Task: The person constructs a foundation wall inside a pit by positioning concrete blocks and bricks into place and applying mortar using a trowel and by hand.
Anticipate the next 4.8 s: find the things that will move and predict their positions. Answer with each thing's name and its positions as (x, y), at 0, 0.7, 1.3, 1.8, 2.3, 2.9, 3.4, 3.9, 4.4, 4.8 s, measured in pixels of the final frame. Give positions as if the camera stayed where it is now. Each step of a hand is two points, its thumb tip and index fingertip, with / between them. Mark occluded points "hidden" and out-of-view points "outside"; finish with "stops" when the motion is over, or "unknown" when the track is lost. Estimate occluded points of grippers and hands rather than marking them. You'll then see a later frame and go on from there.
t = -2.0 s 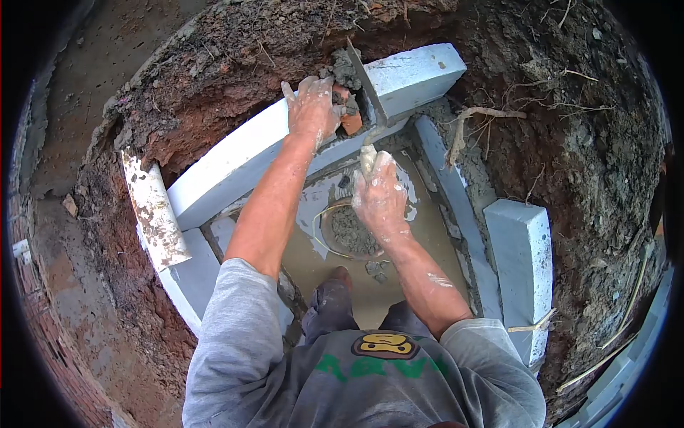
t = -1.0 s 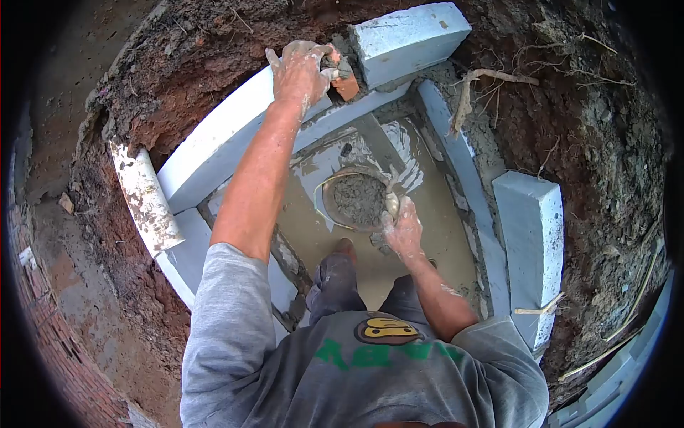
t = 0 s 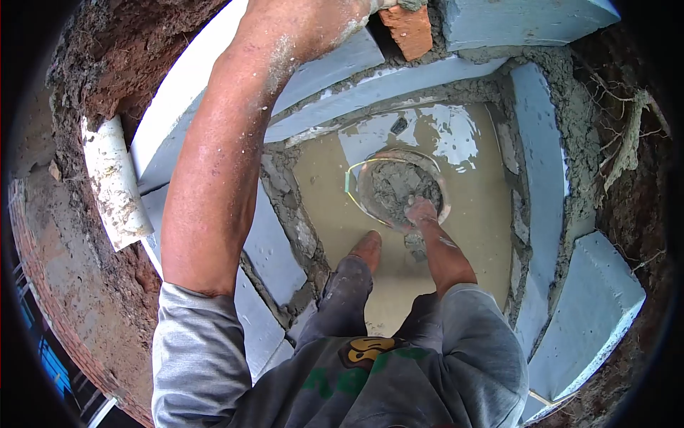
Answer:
metal trowel with wooden handle: (407, 193) (420, 218) (486, 97) (399, 8) outside outside outside outside outside outside
left hand: outside outside outside (311, 52)/(359, 51) (351, 38)/(379, 33) (363, 45)/(386, 42) (365, 51)/(385, 48) (380, 59)/(391, 56) stops
right hand: (411, 212)/(413, 205) (427, 264)/(440, 256) (390, 278)/(457, 244) (354, 174)/(413, 142) (346, 151)/(407, 97) (363, 227)/(449, 165) (355, 213)/(416, 168) (387, 222)/(443, 191) (387, 199)/(444, 155) (380, 203)/(436, 162)

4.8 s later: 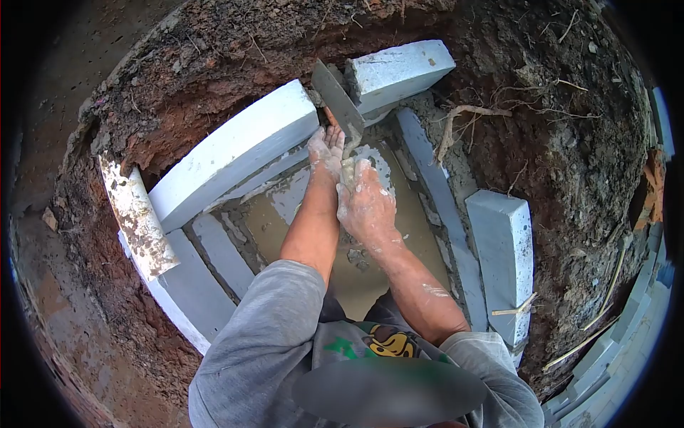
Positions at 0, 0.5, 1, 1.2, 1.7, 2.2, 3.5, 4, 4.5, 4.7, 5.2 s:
metal trowel with wooden handle: (342, 112) (367, 120) (375, 241) (363, 228) (348, 230) (340, 227) (359, 108) (341, 115) (354, 104) (343, 108) (337, 108)
left hand: (320, 129)/(325, 127) (323, 132)/(327, 129) (322, 154)/(320, 147) (312, 186)/(309, 183) (293, 232)/(290, 232) (308, 232)/(304, 234) (314, 124)/(321, 117) (312, 122)/(319, 115) (308, 125)/(313, 115) stops
right hand: (346, 189)/(362, 171) (362, 204)/(378, 183) (386, 266)/(392, 256) (367, 248)/(370, 243) (347, 244)/(347, 242) (359, 247)/(362, 243) (354, 190)/(368, 164) (354, 190)/(363, 167) (354, 186)/(367, 160) (357, 184)/(367, 160) (348, 182)/(359, 160)

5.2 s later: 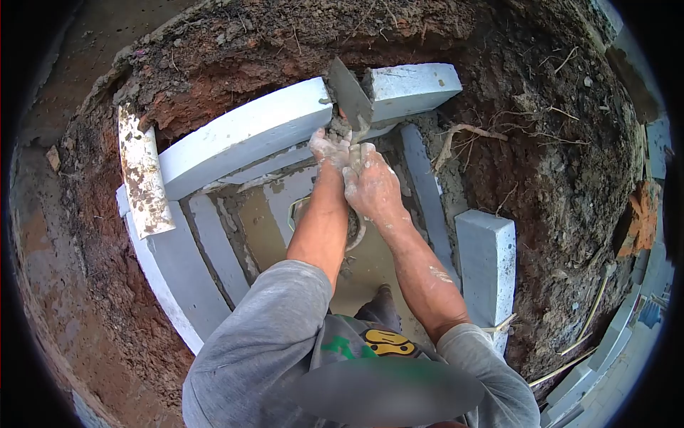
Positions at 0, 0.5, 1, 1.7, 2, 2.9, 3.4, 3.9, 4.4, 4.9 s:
metal trowel with wooden handle: (354, 106) (358, 108) (356, 104) (401, 181) (402, 192) (395, 212) (336, 212) (326, 221) (336, 249) (343, 225)
round mortar bucket with wire handle: (351, 225) (351, 225) (351, 225) (351, 225) (351, 225) (351, 225) (351, 225) (297, 223) (323, 216) (336, 219)
left hand: (319, 126)/(327, 119) (319, 124)/(328, 118) (318, 126)/(329, 121) (321, 133)/(329, 127) (318, 134)/(327, 128) (308, 199)/(316, 201) (293, 241)/(293, 242) (291, 223)/(293, 222) (310, 223)/(312, 227) (309, 224)/(309, 227)
right hand: (353, 173)/(365, 156) (353, 166)/(364, 152) (351, 161)/(363, 149) (391, 235)/(400, 223) (395, 243)/(405, 231) (395, 258)/(404, 249) (348, 219)/(348, 212) (337, 238)/(337, 228) (333, 254)/(338, 251) (353, 253)/(354, 245)

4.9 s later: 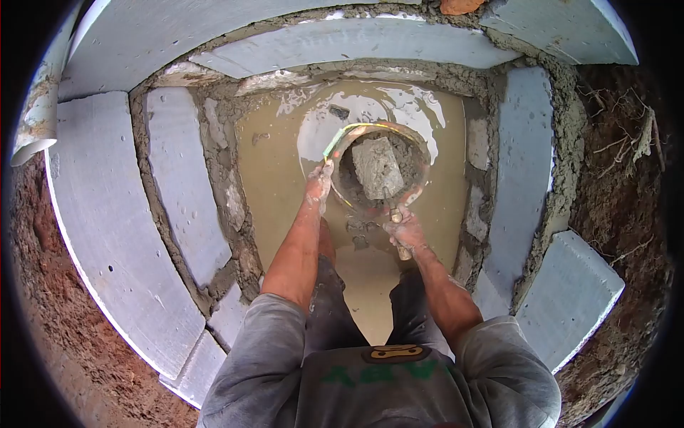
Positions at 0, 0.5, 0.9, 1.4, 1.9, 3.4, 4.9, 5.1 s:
metal trowel with wooden handle: (382, 180) (575, 216) hidden hidden hidden hidden hidden hidden
round mortar bucket with wire handle: (381, 169) (408, 184) stops
left hand: (329, 163)/(328, 167) (384, 82)/(400, 97) outside outside outside outside outside outside
right hand: (385, 227)/(389, 214) (525, 340)/(535, 314) unknown

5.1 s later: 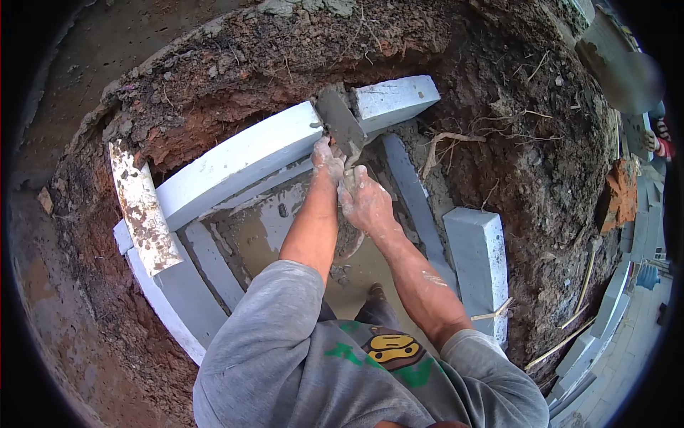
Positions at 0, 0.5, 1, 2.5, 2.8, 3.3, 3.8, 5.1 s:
metal trowel with wooden handle: (344, 131) (356, 122) (347, 120) (363, 206) (366, 248) (357, 249) (337, 229) (346, 244)
left hand: (327, 135)/(332, 135) (327, 135)/(330, 136) (326, 136)/(331, 136) (307, 206)/(306, 205) (283, 233)/(283, 232) (294, 248)/(293, 245) (297, 235)/(296, 230) (309, 250)/(307, 245)
right hand: (347, 193)/(360, 180) (349, 184)/(365, 167) (344, 188)/(358, 172) (376, 243)/(382, 238) (377, 269)/(382, 264) (365, 268)/(367, 264) (358, 250)/(362, 250) (366, 265)/(364, 260)

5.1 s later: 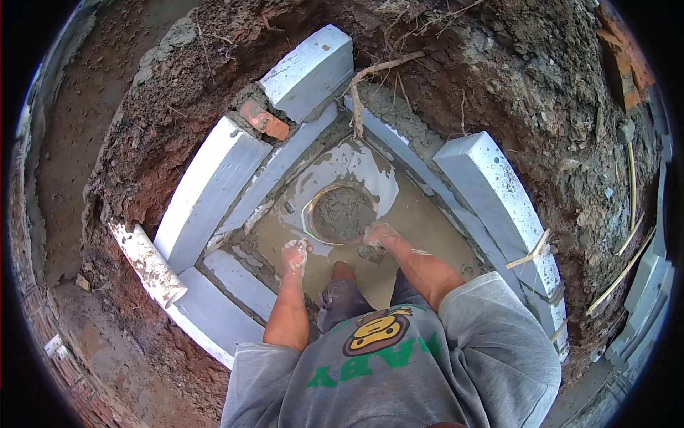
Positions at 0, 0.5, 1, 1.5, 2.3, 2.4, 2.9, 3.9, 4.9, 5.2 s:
left hand: (305, 243)/(304, 238) (310, 219)/(315, 217) (308, 202)/(311, 198) (296, 192)/(303, 186) (412, 127)/(409, 120) (422, 127)/(419, 120) (427, 140)/(425, 135) (417, 150)/(413, 145) (433, 126)/(429, 123) (428, 117)/(426, 117)
right hand: (368, 239)/(368, 234) (422, 222)/(427, 211) (463, 275)/(468, 271) (619, 185)/(630, 161) unknown

